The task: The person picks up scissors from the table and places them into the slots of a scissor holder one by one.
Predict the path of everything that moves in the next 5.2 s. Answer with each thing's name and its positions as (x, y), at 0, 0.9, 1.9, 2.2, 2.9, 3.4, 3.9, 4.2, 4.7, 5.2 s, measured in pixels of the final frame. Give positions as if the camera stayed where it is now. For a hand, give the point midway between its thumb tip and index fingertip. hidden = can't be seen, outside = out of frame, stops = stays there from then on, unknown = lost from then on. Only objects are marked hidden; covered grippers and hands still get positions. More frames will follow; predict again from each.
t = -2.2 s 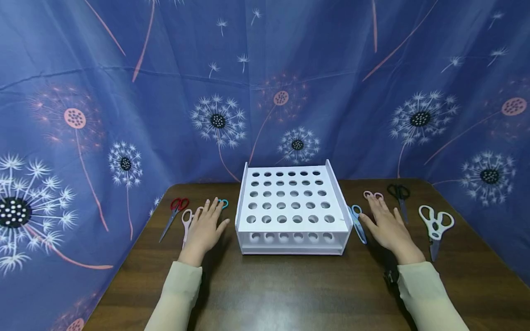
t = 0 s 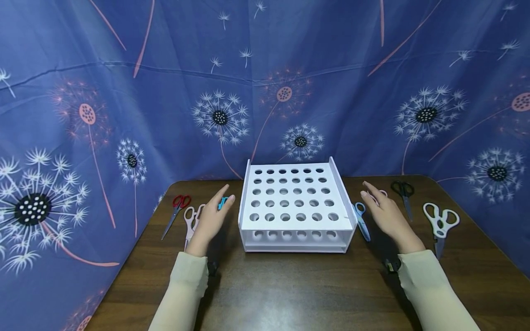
left hand: (235, 190) (249, 191) stops
right hand: (372, 188) (358, 186) (351, 191) (352, 191) (352, 192) (354, 189) (363, 185) (371, 187) (383, 187) (391, 187)

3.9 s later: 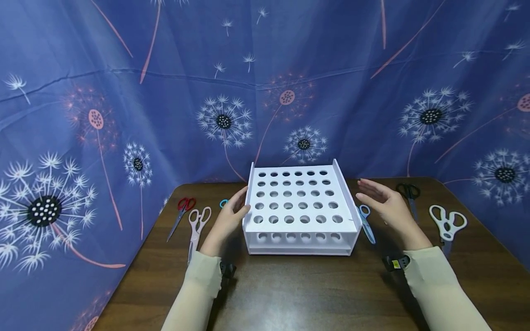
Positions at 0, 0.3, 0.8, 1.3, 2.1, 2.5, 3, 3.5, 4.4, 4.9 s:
right hand: (367, 187) (375, 188) (386, 188) (395, 189) (407, 190) (416, 190) (436, 195) (453, 190) (465, 193) (464, 201)

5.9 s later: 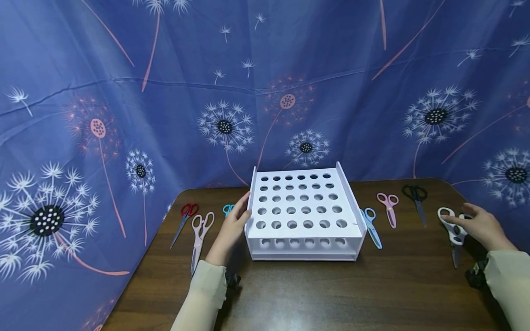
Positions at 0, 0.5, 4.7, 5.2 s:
large white-handled scissors: (456, 234) (455, 234) (434, 203) (422, 195)
right hand: (468, 210) (468, 214) (474, 171) (462, 162)

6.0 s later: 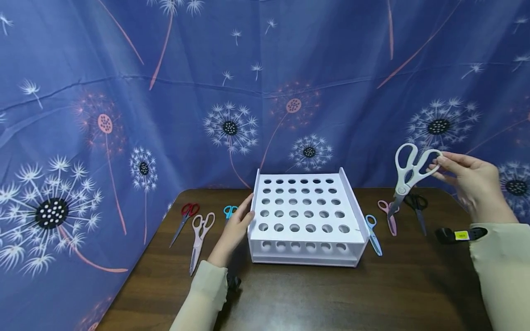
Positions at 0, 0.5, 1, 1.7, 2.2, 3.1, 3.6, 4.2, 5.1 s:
large white-handled scissors: (406, 181) (402, 164) (392, 153) (368, 145) (352, 144) (334, 149) (329, 154) (326, 159) (327, 165)
right hand: (445, 154) (445, 132) (436, 121) (408, 115) (388, 115) (365, 122) (358, 126) (353, 132) (353, 139)

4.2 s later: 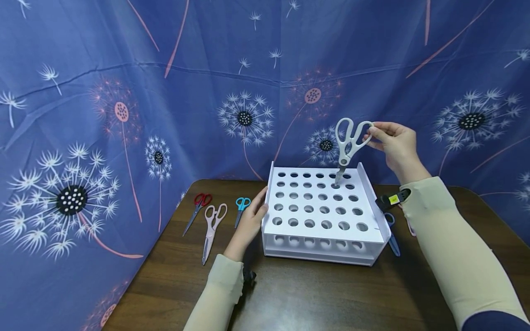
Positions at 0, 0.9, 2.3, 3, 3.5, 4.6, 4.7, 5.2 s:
large white-handled scissors: (345, 154) (346, 160) (340, 171) (338, 174) stops
right hand: (377, 125) (376, 133) (369, 147) (364, 153) stops

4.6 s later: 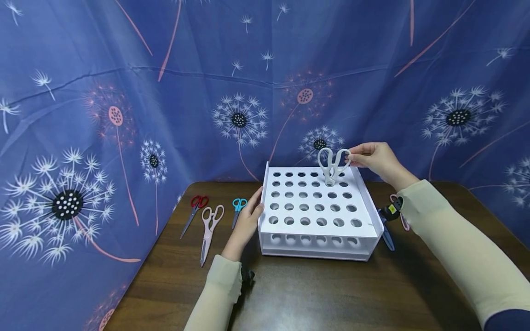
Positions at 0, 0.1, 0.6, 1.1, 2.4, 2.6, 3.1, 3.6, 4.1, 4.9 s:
right hand: (355, 155) (355, 155) (355, 152) (365, 148) (384, 155) (387, 156) (390, 163) (397, 167) (400, 169) (406, 177)

